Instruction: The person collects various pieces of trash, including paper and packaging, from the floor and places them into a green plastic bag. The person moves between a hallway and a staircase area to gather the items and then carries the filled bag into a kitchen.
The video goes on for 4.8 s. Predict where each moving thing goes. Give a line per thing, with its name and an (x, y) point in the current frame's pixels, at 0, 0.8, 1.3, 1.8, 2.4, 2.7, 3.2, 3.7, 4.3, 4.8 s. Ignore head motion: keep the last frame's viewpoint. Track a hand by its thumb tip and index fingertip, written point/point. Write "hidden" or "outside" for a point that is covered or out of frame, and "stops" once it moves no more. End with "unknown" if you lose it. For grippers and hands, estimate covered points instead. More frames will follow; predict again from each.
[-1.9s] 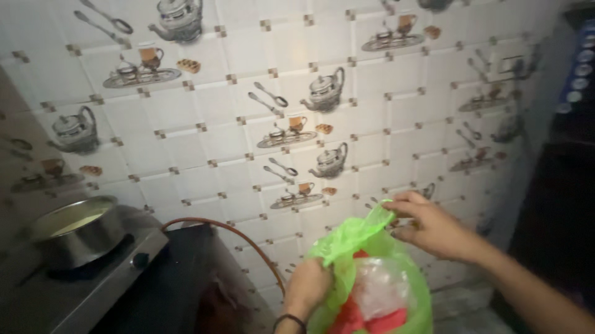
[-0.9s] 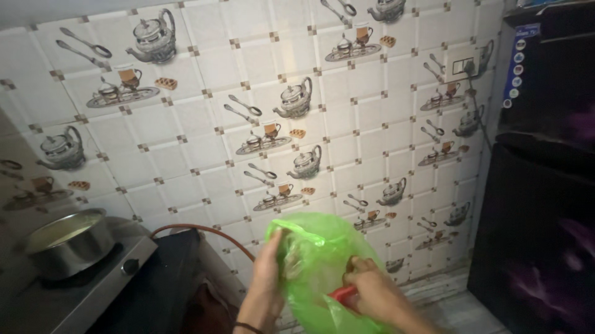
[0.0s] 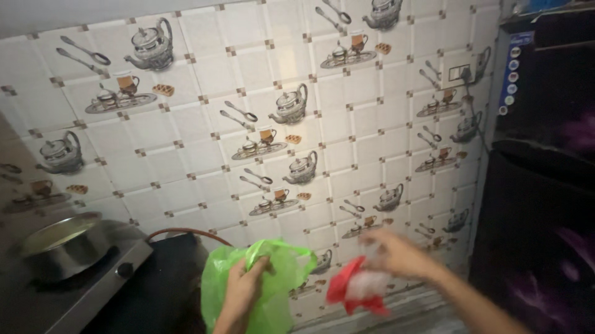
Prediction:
light green plastic bag: (260, 288) outside hidden hidden hidden hidden hidden hidden hidden hidden
left hand: (265, 259)/(270, 270) outside unknown
right hand: (366, 267)/(360, 238) outside unknown

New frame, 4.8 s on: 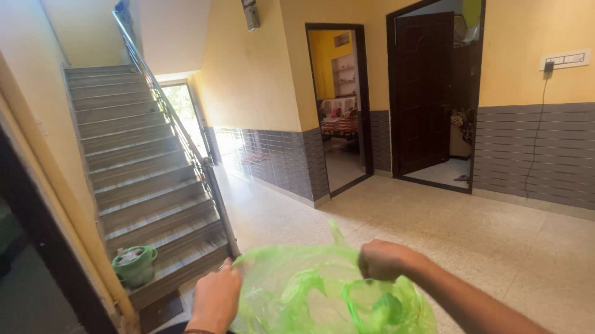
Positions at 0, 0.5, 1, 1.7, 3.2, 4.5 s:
light green plastic bag: (325, 292) (305, 188) (292, 235) (254, 216) (168, 217) (175, 216)
left hand: (228, 287)/(232, 278) (249, 220)/(251, 212) (236, 213)/(239, 211) (211, 200)/(208, 193) (128, 186)/(126, 177) (142, 184)/(142, 180)
right hand: (373, 273)/(369, 280) (324, 194)/(314, 189) (322, 192)/(309, 187) (290, 187)/(286, 194) (186, 164)/(182, 165) (180, 170)/(180, 170)

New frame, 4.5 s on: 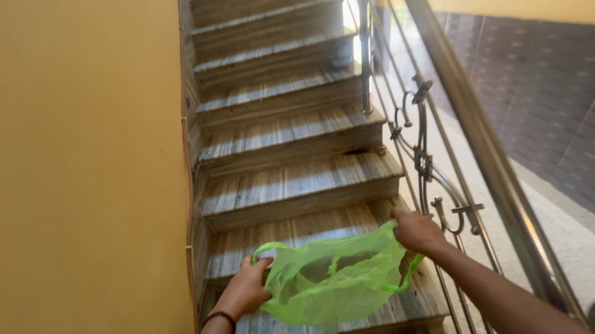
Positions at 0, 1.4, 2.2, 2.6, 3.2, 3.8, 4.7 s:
light green plastic bag: (337, 278) (382, 304) (387, 311) (342, 312) stops
left hand: (266, 296)/(271, 260) (297, 299)/(300, 279) outside/(243, 319) outside outside outside outside
right hand: (397, 230)/(394, 220) (399, 274)/(398, 253) (334, 296)/(334, 268) (285, 320)/(287, 287) outside outside (286, 333)/outside

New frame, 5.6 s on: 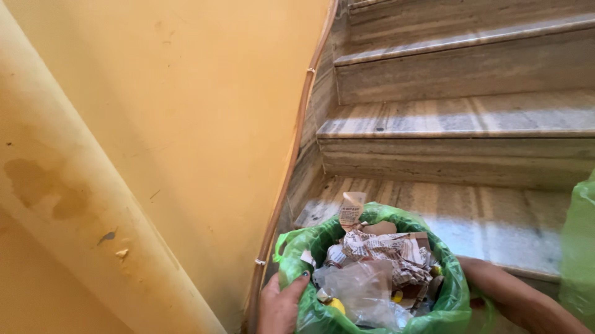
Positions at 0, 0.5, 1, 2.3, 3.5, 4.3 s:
green bin liner with trash: (377, 274) (377, 273) (381, 277) (373, 272) (364, 268) (370, 266)
left hand: (304, 276)/(304, 269) (306, 276)/(307, 274) (306, 292)/(304, 280) (350, 266)/(303, 238) (298, 256)/(306, 250) (345, 318)/(339, 304)
right hand: (448, 262)/(442, 279) (463, 253)/(458, 248) (439, 245)/(453, 223) (432, 232)/(421, 223) (420, 228)/(411, 219) (421, 271)/(440, 236)

